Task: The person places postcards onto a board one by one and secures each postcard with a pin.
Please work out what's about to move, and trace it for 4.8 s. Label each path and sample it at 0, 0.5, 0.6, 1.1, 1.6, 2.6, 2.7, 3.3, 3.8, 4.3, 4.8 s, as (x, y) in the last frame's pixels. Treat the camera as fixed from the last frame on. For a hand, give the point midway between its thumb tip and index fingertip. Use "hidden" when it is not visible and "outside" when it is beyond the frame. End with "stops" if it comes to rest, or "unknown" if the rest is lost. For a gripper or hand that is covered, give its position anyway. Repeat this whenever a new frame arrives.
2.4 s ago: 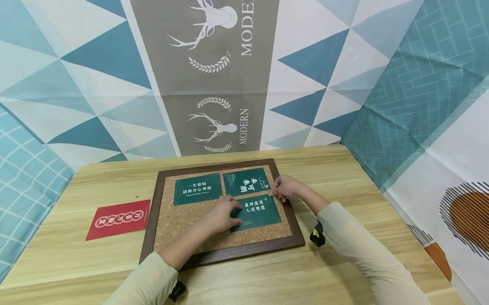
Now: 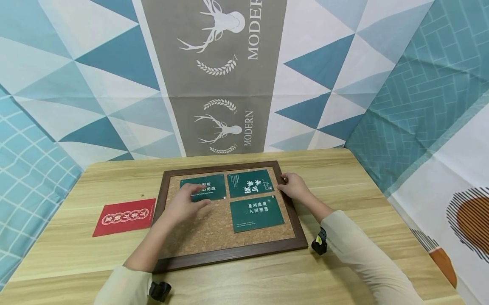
left hand: (202, 195) (191, 193) (188, 192) (176, 192) (162, 193) (132, 197) (128, 198) (118, 204) (114, 208) (114, 211) (105, 212)

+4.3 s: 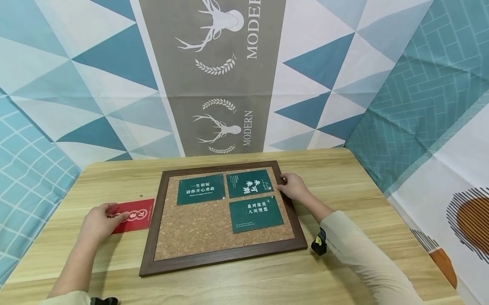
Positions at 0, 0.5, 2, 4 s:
left hand: (113, 212) (103, 212) (101, 214) (92, 202)

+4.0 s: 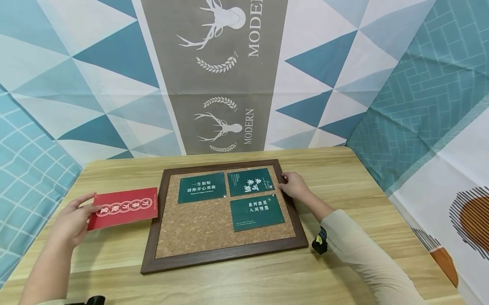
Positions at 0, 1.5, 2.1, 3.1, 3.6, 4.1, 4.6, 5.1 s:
red postcard: (124, 208) (156, 208) (165, 211) (176, 212) (180, 213) (183, 214) (189, 215) (196, 217)
left hand: (93, 200) (127, 198) (137, 200) (149, 202) (153, 202) (156, 203) (161, 204) (168, 204)

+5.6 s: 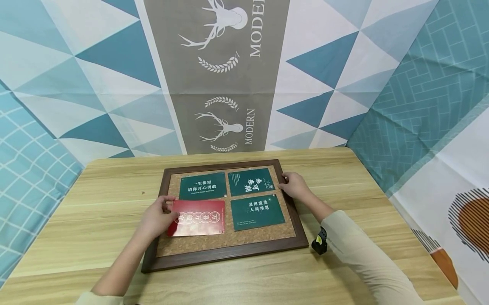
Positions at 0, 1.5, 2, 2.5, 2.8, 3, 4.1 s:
left hand: (169, 209) (175, 213) (176, 212) (167, 203) (152, 194) (138, 192) (132, 192)

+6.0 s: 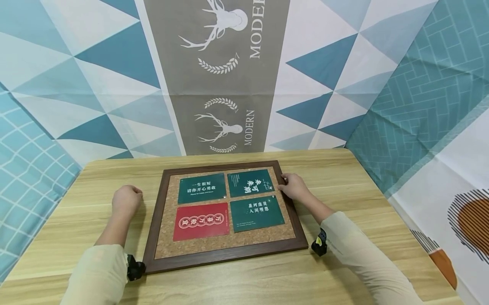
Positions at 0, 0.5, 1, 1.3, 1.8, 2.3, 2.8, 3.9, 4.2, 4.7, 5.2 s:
small push pin: hidden hidden (147, 192) (149, 193) (159, 195) (169, 197) (178, 203) (181, 206) stops
left hand: (133, 197) (134, 195) (139, 195) (142, 195) (151, 197) (162, 201) (170, 206) (174, 208) stops
right hand: (276, 181) (276, 181) (276, 181) (276, 181) (275, 181) (269, 182) (252, 187) (213, 209) (209, 214) (206, 221) (207, 224)

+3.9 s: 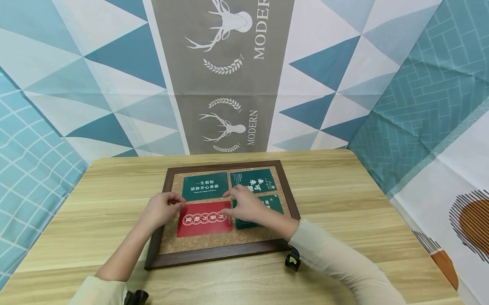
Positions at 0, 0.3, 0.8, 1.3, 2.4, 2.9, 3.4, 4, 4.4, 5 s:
right hand: (216, 207) (213, 212) (209, 219) stops

